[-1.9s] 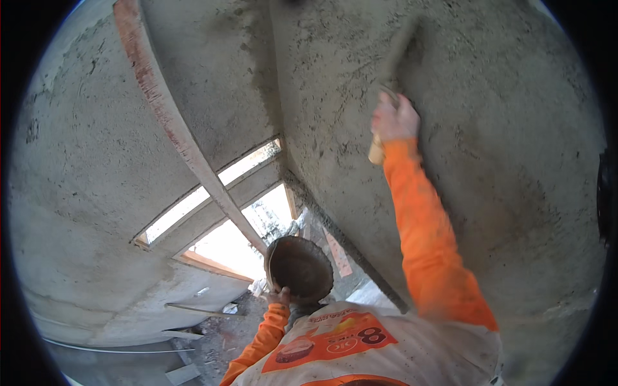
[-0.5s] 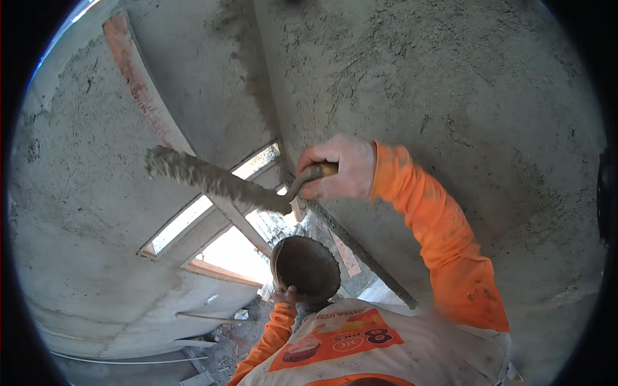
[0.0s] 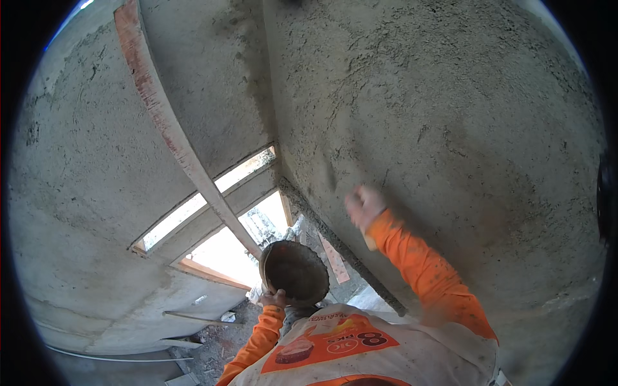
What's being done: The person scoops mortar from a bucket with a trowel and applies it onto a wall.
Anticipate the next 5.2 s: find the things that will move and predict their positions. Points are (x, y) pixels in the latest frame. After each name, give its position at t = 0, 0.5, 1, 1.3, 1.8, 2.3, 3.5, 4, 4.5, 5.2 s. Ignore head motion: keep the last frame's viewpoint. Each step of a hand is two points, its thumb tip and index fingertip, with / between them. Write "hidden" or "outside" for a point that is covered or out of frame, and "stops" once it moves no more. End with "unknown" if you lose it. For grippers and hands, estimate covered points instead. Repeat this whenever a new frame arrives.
mortar bucket: (295, 273) (305, 278) (294, 272) (294, 274) (295, 274) (308, 278) (291, 273) (319, 274) (299, 277) (297, 271)
wooden-handled trowel: (353, 185) (312, 294) (295, 215) (261, 151) (322, 231) (314, 295) (396, 87) (347, 197) (320, 250) outside
left hand: (281, 291)/(279, 289) (294, 295)/(292, 298) (281, 288)/(278, 289) (281, 289)/(276, 289) (282, 289)/(280, 291) (291, 298)/(289, 301) (279, 290)/(276, 290) (305, 292)/(301, 292) (284, 290)/(279, 291) (284, 290)/(276, 290)
right hand: (350, 198)/(353, 197) (333, 298)/(330, 293) (321, 227)/(328, 217) (319, 143)/(320, 143) (348, 241)/(347, 239) (331, 303)/(329, 297) (383, 119)/(379, 130) (337, 281)/(335, 278) (336, 260)/(336, 254) (400, 21)/(390, 25)

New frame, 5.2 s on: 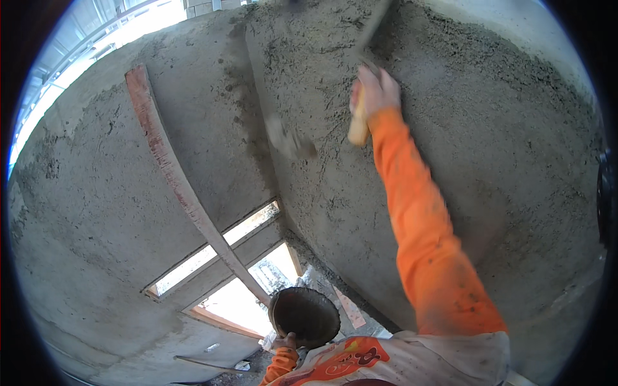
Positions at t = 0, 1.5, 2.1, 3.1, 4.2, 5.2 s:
mortar bucket: (304, 317) (331, 317) (345, 333) (326, 342) (333, 342) (352, 346)
wooden-handled trowel: (366, 53) (340, 340) hidden (324, 315) (351, 318) (355, 362)
left hand: (292, 334)/(285, 335) (313, 329)/(311, 325) (336, 345)/(331, 342) (312, 355)/(308, 353) (322, 359)/(314, 356) (342, 363)/(335, 357)
right hand: (358, 79)/(353, 84) (356, 341)/(359, 340) (369, 339)/(369, 334) (346, 322)/(351, 314) (370, 334)/(367, 329) (377, 368)/(374, 363)

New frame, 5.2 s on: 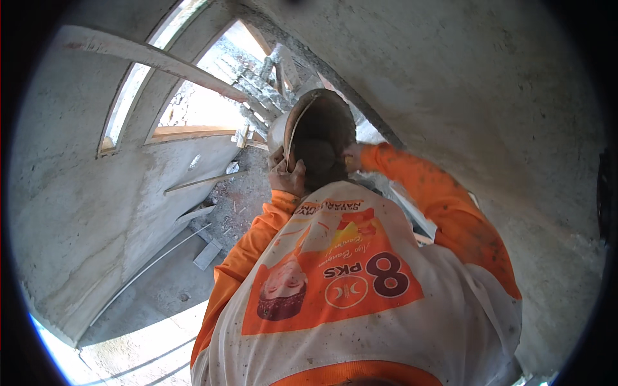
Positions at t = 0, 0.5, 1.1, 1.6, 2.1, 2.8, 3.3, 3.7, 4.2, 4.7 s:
mortar bucket: (315, 135) (290, 135) (248, 141) (266, 139) (295, 142) (314, 140) (315, 145) (302, 144) (318, 152) (304, 151)
wooden-handled trowel: (323, 157) (313, 106) (252, 23) (330, 121) (317, 153) (329, 149) (330, 159) (304, 170) (341, 169) (327, 154)
left hand: (301, 161)/(294, 152) (273, 151)/(269, 154) (236, 166)/(236, 164) (252, 163)/(250, 162) (276, 173)/(274, 168) (297, 167)/(289, 162) (295, 173)/(289, 167) (277, 180)/(277, 180) (302, 181)/(299, 178) (279, 183)/(279, 178)
right hand: (350, 171)/(347, 162) (333, 120)/(341, 109) (284, 26)/(293, 23) (350, 127)/(348, 127) (337, 156)/(333, 149) (340, 165)/(340, 163) (361, 171)/(357, 168) (307, 178)/(307, 184) (353, 179)/(353, 173) (335, 171)/(333, 168)

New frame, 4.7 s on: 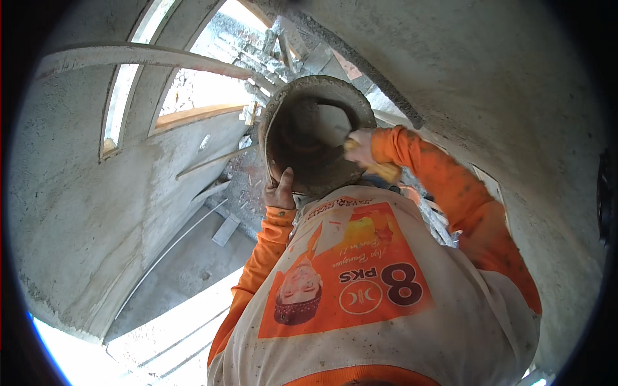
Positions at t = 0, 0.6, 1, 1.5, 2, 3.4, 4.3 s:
mortar bucket: (314, 135) (328, 125) (325, 121) (323, 126) (288, 107) (244, 75) (282, 93)
wooden-handled trowel: (340, 138) (353, 126) (339, 136) (349, 102) (325, 93) (297, 45) (298, 122)
left hand: (288, 173)/(288, 167) (309, 160)/(303, 153) (310, 157)/(303, 149) (309, 161)/(302, 152) (272, 134)/(269, 133) (227, 103)/(227, 105) (250, 133)/(247, 123)
right hand: (350, 157)/(348, 153) (371, 159)/(362, 147) (354, 165)/(358, 150) (379, 124)/(374, 114) (355, 104)/(360, 95) (340, 62)/(337, 61) (332, 141)/(330, 131)

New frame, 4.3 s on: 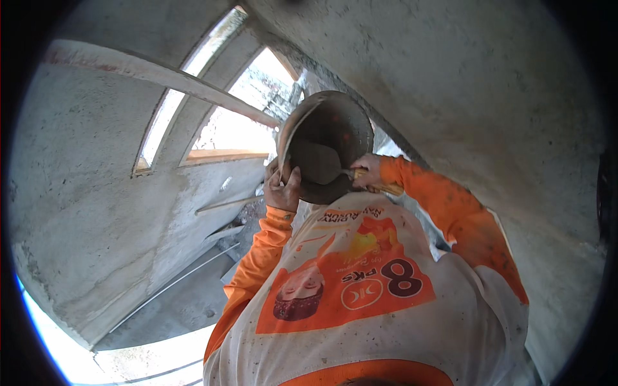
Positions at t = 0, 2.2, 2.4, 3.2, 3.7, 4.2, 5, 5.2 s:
mortar bucket: (323, 143) (334, 162) (337, 160) (338, 158) (343, 160) (348, 163) (309, 136) (301, 139)
wooden-handled trowel: (331, 168) (353, 143) (361, 168) (361, 170) (369, 183) (356, 155) (320, 83) (236, 68)
left hand: (296, 172)/(293, 164) (331, 181)/(326, 172) (319, 184)/(316, 178) (328, 182)/(323, 176) (337, 178)/(334, 173) (339, 189)/(335, 180) (294, 163)/(287, 159) (289, 165)/(286, 165)
right hand: (358, 184)/(355, 177) (385, 154)/(372, 143) (378, 174)/(377, 170) (364, 177)/(363, 170) (388, 179)/(387, 164) (375, 172)/(372, 165) (360, 107)/(368, 91) (312, 80)/(321, 51)

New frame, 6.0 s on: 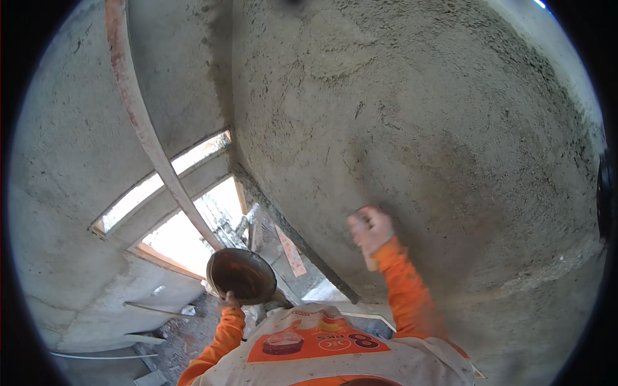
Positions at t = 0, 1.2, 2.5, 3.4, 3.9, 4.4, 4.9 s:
wooden-handled trowel: (359, 203) (352, 299) (345, 298) (294, 272) (234, 279) (231, 258) (227, 231)
left hand: (231, 291)/(227, 292) (263, 282)/(260, 285) (275, 334)/(288, 336) (267, 294)/(273, 297) (244, 278)/(249, 284) (232, 315)/(232, 322) (254, 249)/(254, 251)
right hand: (354, 219)/(357, 216) (359, 309)/(364, 309) (356, 307)/(362, 303) (309, 285)/(306, 269) (336, 310)/(339, 298) (335, 325)/(337, 320) (268, 281)/(269, 252)

